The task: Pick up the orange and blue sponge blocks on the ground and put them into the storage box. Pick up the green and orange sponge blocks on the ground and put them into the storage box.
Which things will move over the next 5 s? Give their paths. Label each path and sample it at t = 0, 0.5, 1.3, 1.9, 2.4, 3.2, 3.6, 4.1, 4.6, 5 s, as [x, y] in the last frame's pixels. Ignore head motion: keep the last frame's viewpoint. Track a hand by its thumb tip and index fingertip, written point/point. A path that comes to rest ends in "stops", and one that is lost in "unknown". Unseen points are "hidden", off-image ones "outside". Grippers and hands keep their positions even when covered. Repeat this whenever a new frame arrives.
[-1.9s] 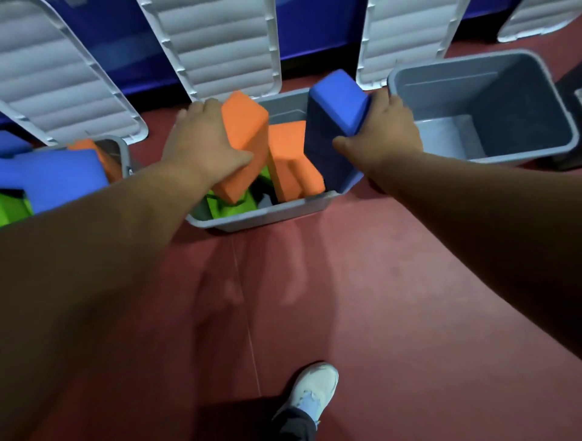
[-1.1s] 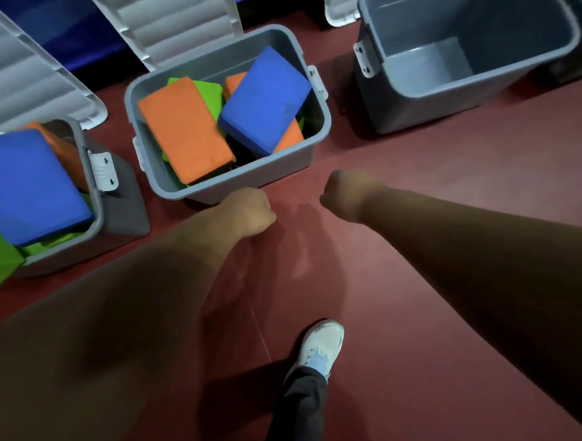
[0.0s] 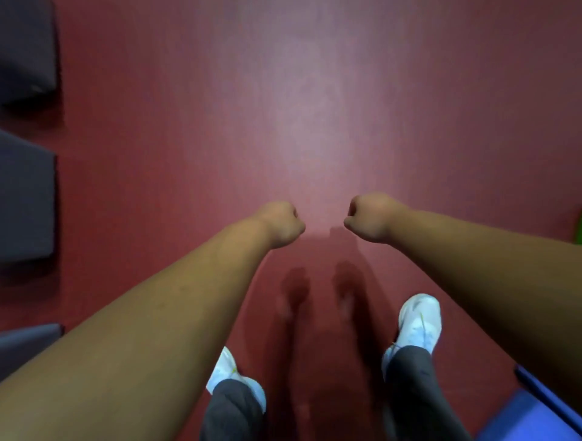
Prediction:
green sponge block: hidden outside outside outside outside outside outside outside [437, 182] [310, 325]
orange sponge block: hidden outside outside outside outside outside outside outside [513, 131] [360, 255]
left hand: [298, 224]/[290, 229] [550, 213]/[526, 212] outside outside outside outside outside outside/[572, 64] [453, 179]/[376, 170] [322, 309]/[266, 310]
right hand: [351, 218]/[358, 221] outside outside outside outside outside outside outside [548, 135]/[539, 103] [376, 267]/[364, 226]

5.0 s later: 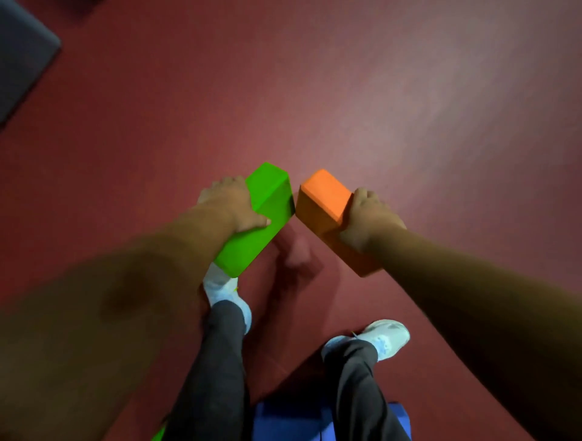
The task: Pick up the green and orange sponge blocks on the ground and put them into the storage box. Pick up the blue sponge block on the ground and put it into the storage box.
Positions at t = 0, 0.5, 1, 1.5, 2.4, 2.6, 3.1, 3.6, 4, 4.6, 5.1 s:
green sponge block: [257, 218] outside outside outside outside outside outside stops
orange sponge block: [333, 218] [84, 112] outside outside outside outside outside stops
left hand: [274, 220]/[236, 184] outside outside outside outside outside outside [200, 69]/[193, 79] [351, 185]/[338, 188] [450, 335]/[439, 330] outside
right hand: [336, 232]/[357, 204] [41, 107]/[64, 67] outside outside outside outside outside/[38, 17] [264, 118]/[268, 140] [370, 251]/[354, 262] [428, 414]/[408, 410] outside

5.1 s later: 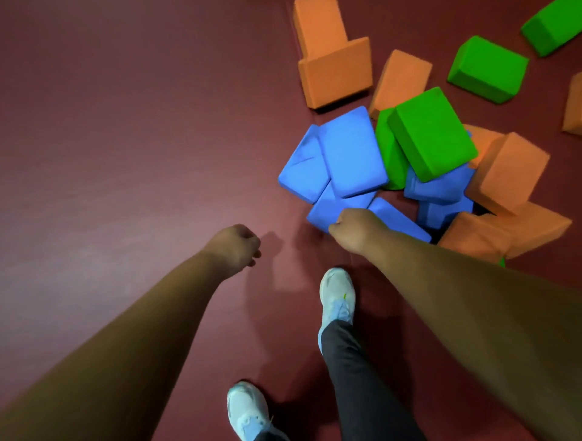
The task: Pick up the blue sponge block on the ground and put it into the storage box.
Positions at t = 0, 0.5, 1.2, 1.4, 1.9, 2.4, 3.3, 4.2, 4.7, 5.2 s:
blue sponge block: [304, 167] [304, 167] [309, 164] [310, 168] [294, 178] [370, 124] hidden hidden hidden outside
blue sponge block: [352, 151] [352, 151] [352, 192] [351, 209] [353, 222] [469, 172] hidden hidden hidden hidden
left hand: [254, 240]/[257, 245] [289, 154]/[288, 160] [310, 142]/[304, 120] [321, 155]/[331, 123] [311, 172]/[309, 145] [408, 111]/[410, 47] unknown
right hand: [334, 226]/[340, 233] [380, 146]/[391, 152] [346, 164]/[372, 146] [345, 180]/[366, 174] [349, 200]/[365, 192] [501, 160]/[556, 122] unknown

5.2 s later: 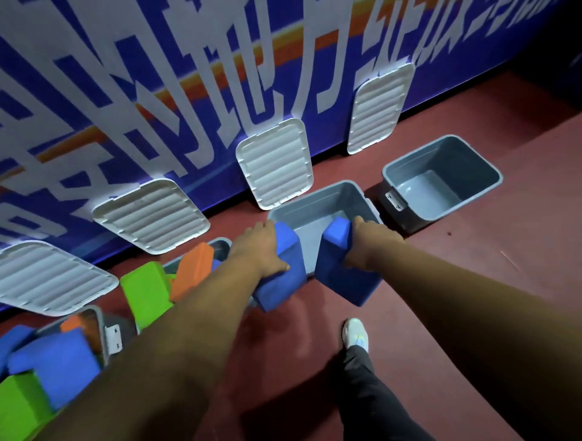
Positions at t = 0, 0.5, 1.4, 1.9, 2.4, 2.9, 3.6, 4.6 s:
blue sponge block: [282, 267] [299, 233] [310, 239] [320, 229] stops
blue sponge block: [344, 262] [336, 219] [339, 236] [353, 234] stops
left hand: [289, 268]/[271, 232] [299, 220]/[285, 202] [305, 246]/[304, 241] [325, 246]/[324, 244] [389, 272]/[390, 273] outside outside outside
right hand: [348, 259]/[356, 229] [336, 210]/[347, 190] [344, 238]/[338, 217] [363, 246]/[363, 240] [415, 293]/[417, 295] outside outside outside

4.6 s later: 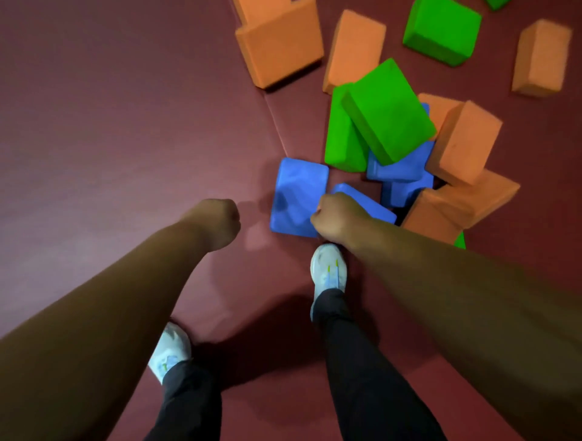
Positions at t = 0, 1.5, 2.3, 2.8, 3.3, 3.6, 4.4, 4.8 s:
blue sponge block: [299, 196] [294, 235] [24, 378] outside outside outside outside outside
blue sponge block: [366, 205] [350, 228] [66, 303] outside outside outside outside outside
left hand: [232, 219]/[232, 218] [302, 233]/[277, 198] [42, 366]/outside outside outside outside outside outside
right hand: [316, 215]/[320, 220] [342, 235]/[363, 207] [73, 323]/[69, 257] outside outside outside outside outside

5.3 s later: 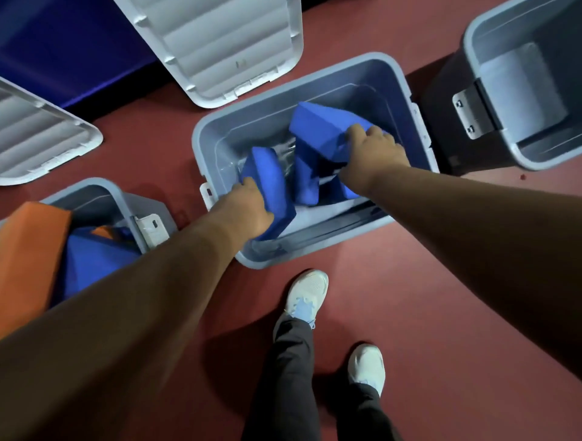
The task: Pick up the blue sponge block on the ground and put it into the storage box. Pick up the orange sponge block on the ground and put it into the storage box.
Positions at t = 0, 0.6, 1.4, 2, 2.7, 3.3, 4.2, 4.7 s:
blue sponge block: [269, 193] [314, 194] hidden hidden hidden hidden hidden hidden
blue sponge block: [335, 135] [404, 136] hidden hidden hidden hidden hidden hidden
left hand: [268, 212]/[244, 190] [385, 240]/[372, 227] outside outside outside outside outside outside
right hand: [347, 171]/[354, 140] [468, 249]/[483, 229] outside outside outside outside outside outside

